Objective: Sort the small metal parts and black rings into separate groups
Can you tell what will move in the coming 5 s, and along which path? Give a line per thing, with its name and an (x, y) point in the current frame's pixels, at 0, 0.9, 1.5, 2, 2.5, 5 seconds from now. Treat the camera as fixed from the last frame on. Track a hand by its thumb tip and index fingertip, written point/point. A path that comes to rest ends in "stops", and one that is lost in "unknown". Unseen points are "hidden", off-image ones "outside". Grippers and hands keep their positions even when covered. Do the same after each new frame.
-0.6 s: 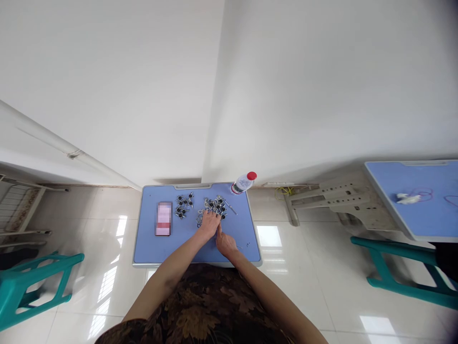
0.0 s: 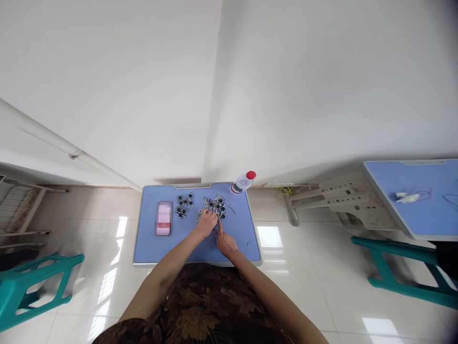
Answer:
left hand: (214, 219)/(215, 222) (194, 211)/(197, 211) (212, 223)/(215, 224) (210, 226)/(213, 227) (216, 222)/(217, 224) (224, 219)/(225, 218)

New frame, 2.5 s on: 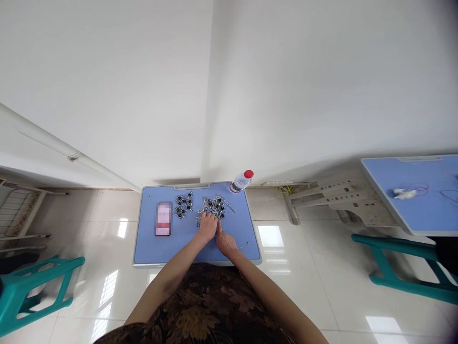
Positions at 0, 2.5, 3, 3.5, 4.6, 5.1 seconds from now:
left hand: (215, 221)/(216, 224) (223, 218)/(224, 218) (224, 222)/(226, 225) (197, 222)/(199, 220) (211, 209)/(216, 209) (217, 209)/(220, 209)
right hand: (220, 237)/(219, 220) (226, 233)/(222, 228) unknown

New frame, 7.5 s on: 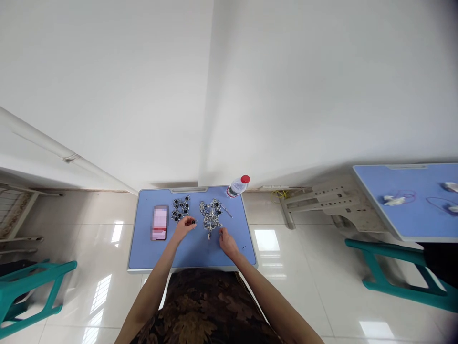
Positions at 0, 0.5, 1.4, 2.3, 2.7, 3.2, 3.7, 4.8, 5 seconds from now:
black ring with metal rim: (190, 222) (181, 226) hidden hidden hidden hidden hidden hidden hidden
black ring with metal rim: hidden hidden hidden (214, 226) (212, 226) (205, 237) (207, 237) (180, 237) (175, 226)
left hand: (198, 223)/(194, 221) (185, 229)/(184, 225) (198, 245)/(204, 240) (213, 234)/(213, 225) (215, 227)/(214, 226) (208, 239)/(208, 237) (212, 240)/(212, 235) (187, 234)/(184, 234) (176, 227)/(178, 224)
right hand: (223, 236)/(218, 233) (222, 236)/(219, 232) (223, 224)/(222, 219) (218, 218)/(219, 225) (214, 221)/(216, 228) (220, 225)/(221, 230) (220, 216)/(219, 216) (210, 249)/(208, 250) (210, 250)/(209, 251)

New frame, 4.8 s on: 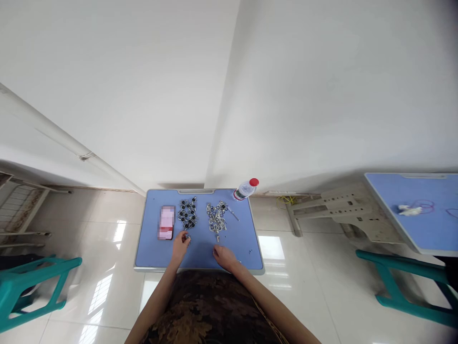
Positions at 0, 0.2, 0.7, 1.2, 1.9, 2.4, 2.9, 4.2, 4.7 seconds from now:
black ring with metal rim: (185, 238) (181, 227) hidden hidden hidden hidden hidden hidden hidden
black ring with metal rim: (223, 206) (223, 206) (223, 206) (223, 206) (223, 206) (223, 210) (204, 237) (200, 220) hidden
left hand: (192, 236)/(190, 235) (182, 228)/(183, 225) (187, 229)/(186, 218) (187, 225)/(190, 219) (201, 252)/(208, 247) (200, 246)/(204, 240) (206, 235)/(207, 236) (202, 225)/(207, 220) (207, 212)/(215, 201)
right hand: (215, 252)/(213, 253) (216, 253)/(214, 254) (216, 253)/(213, 253) (214, 256)/(214, 258) (222, 209)/(223, 206) (220, 212)/(221, 210) (207, 241)/(205, 234) unknown

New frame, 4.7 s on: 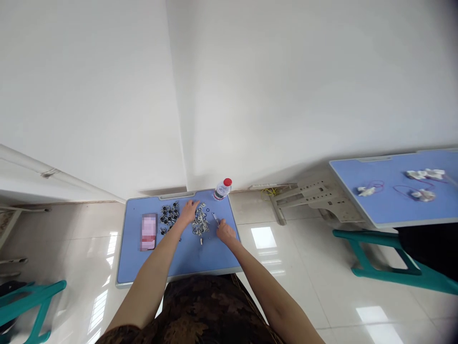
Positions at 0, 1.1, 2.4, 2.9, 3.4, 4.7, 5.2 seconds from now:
left hand: (191, 215)/(199, 202) (188, 216)/(195, 209) (193, 234)/(196, 232) (192, 232)/(194, 234) (193, 224)/(191, 227) (188, 223)/(193, 220) (201, 225)/(205, 221)

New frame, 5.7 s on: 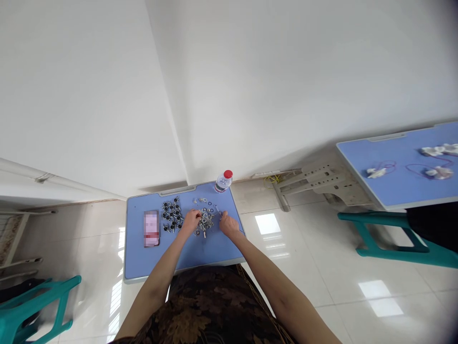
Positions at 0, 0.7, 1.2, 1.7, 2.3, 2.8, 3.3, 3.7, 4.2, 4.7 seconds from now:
small silver metal part: (200, 216) (202, 217) (191, 202) stops
left hand: (198, 218)/(202, 219) (202, 218)/(204, 220) (188, 204)/(191, 203) (202, 212)/(207, 207) (214, 217)/(212, 204) (208, 226)/(210, 216) (196, 220)/(203, 210) (187, 227)/(194, 218) (195, 226)/(196, 226) (193, 225)/(195, 226)

